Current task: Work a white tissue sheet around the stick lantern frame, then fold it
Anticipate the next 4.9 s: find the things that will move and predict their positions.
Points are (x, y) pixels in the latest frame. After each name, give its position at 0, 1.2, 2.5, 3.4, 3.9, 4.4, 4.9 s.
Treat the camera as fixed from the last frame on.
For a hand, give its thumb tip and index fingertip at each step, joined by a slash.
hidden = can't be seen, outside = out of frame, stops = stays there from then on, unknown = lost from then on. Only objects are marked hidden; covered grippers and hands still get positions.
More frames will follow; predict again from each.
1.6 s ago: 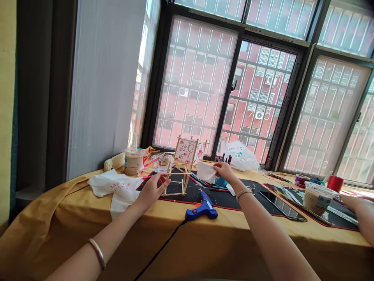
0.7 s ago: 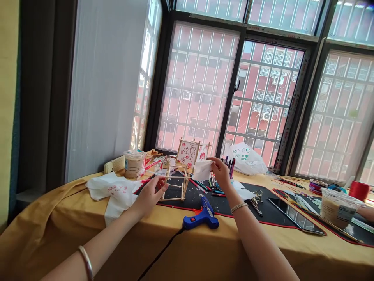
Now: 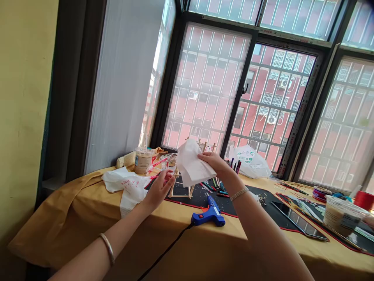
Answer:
white tissue sheet: (193, 163) (190, 176) (184, 172) (186, 174) (178, 175) stops
left hand: (173, 177)/(174, 172) (179, 167)/(183, 163) (175, 163)/(177, 158) (175, 160)/(174, 156) (172, 162)/(174, 157) (170, 158)/(176, 156) (175, 165)/(178, 159)
right hand: (197, 155)/(196, 160) (185, 170)/(185, 176) (186, 160)/(187, 164) (204, 165)/(205, 166) (179, 172)/(180, 174) (175, 172)/(181, 173) (174, 171)/(181, 175)

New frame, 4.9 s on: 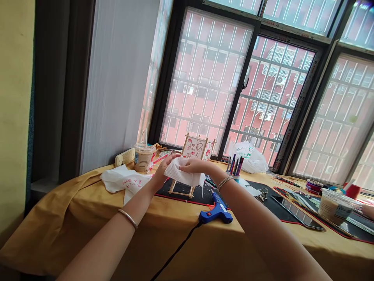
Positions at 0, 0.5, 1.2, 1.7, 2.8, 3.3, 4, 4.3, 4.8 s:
white tissue sheet: (183, 173) (187, 174) (196, 169) (185, 170) (190, 170) (189, 169) (184, 165) (184, 163) (187, 166)
left hand: (180, 163)/(182, 156) (183, 166)/(185, 160) (181, 161)/(185, 159) (177, 158)/(182, 153) (177, 158)/(177, 168) (177, 158)/(177, 166) (181, 161)/(180, 161) (177, 157)/(180, 160) (185, 166)/(185, 169)
right hand: (178, 169)/(184, 173) (186, 164)/(187, 166) (196, 157)/(194, 154) (184, 172)/(184, 170) (186, 161)/(187, 161) (184, 161)/(188, 165) (179, 168)/(180, 164) (190, 169)/(183, 170) (194, 169)/(187, 168)

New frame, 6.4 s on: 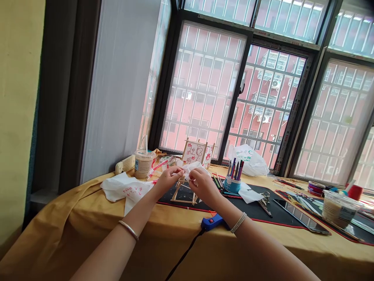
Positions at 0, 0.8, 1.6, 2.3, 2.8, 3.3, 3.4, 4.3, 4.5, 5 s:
white tissue sheet: (192, 168) (192, 168) (194, 175) (194, 171) (209, 148) (228, 202) (227, 225) outside outside hidden
left hand: (185, 172)/(184, 177) (188, 180)/(184, 177) (189, 182)/(188, 179) (184, 171)/(187, 171) (184, 164)/(183, 156) (214, 194)/(184, 163) (210, 203)/(180, 169) outside outside outside
right hand: (191, 179)/(189, 182) (189, 179)/(186, 179) (191, 165)/(190, 165) (194, 157)/(196, 162) (219, 126)/(218, 131) (237, 159)/(232, 160) (249, 179)/(243, 169) outside outside outside

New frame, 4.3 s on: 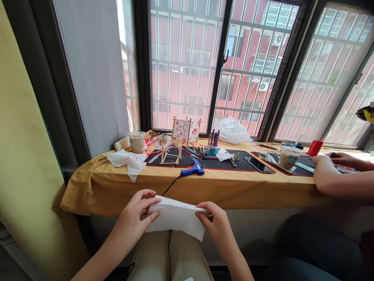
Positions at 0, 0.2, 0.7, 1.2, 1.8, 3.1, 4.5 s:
white tissue sheet: (176, 216) (177, 218) (183, 245) (174, 257) (176, 267) outside (196, 271)
left hand: (158, 210)/(161, 202) (165, 219)/(158, 217) (187, 222)/(185, 230) (169, 227)/(171, 240) (166, 245)/(174, 233) outside/(174, 240) (174, 269)/(173, 254)
right hand: (197, 212)/(195, 211) (195, 209)/(194, 210) (180, 204)/(177, 201) (197, 222)/(192, 224) (198, 228)/(194, 233) outside (210, 249)/(207, 249)

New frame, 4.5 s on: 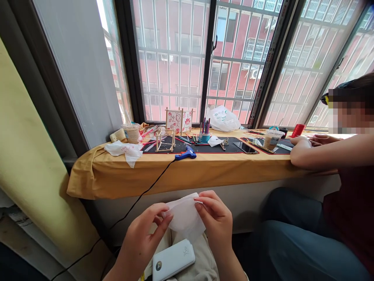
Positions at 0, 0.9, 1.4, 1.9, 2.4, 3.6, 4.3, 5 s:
white tissue sheet: (185, 216) (187, 233) (178, 241) (178, 234) (172, 232) (168, 217) (187, 229) (177, 219)
left hand: (169, 217)/(168, 209) (172, 224)/(167, 236) (170, 219)/(173, 210) (171, 212)/(173, 210) (159, 205)/(158, 209) (147, 223)/(145, 230) (171, 229)/(178, 205) (170, 212)/(164, 197)
right hand: (196, 202)/(193, 201) (196, 203)/(199, 203) (193, 206)/(192, 201) (188, 213)/(183, 197) (176, 229)/(178, 221) (198, 203)/(198, 205) (190, 216)/(186, 212) (185, 206)/(184, 202)

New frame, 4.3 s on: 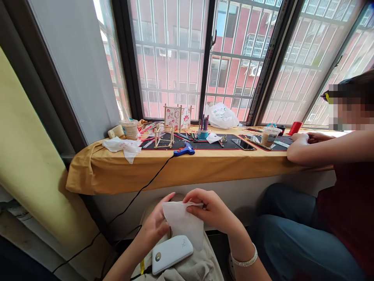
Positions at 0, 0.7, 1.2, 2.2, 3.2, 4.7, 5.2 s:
white tissue sheet: (185, 222) (176, 213) (173, 216) (164, 176) (167, 189) (176, 199) (172, 200)
left hand: (169, 221)/(176, 199) (168, 205)/(163, 192) (166, 210)/(170, 202) (160, 178)/(156, 160) (168, 182)/(169, 179) (172, 191)/(171, 192) (169, 188)/(168, 192)
right hand: (188, 209)/(184, 206) (183, 200)/(182, 196) (183, 207)/(189, 183) (171, 172)/(173, 161) (173, 189)/(171, 176) (178, 186)/(179, 188) (180, 184)/(176, 181)

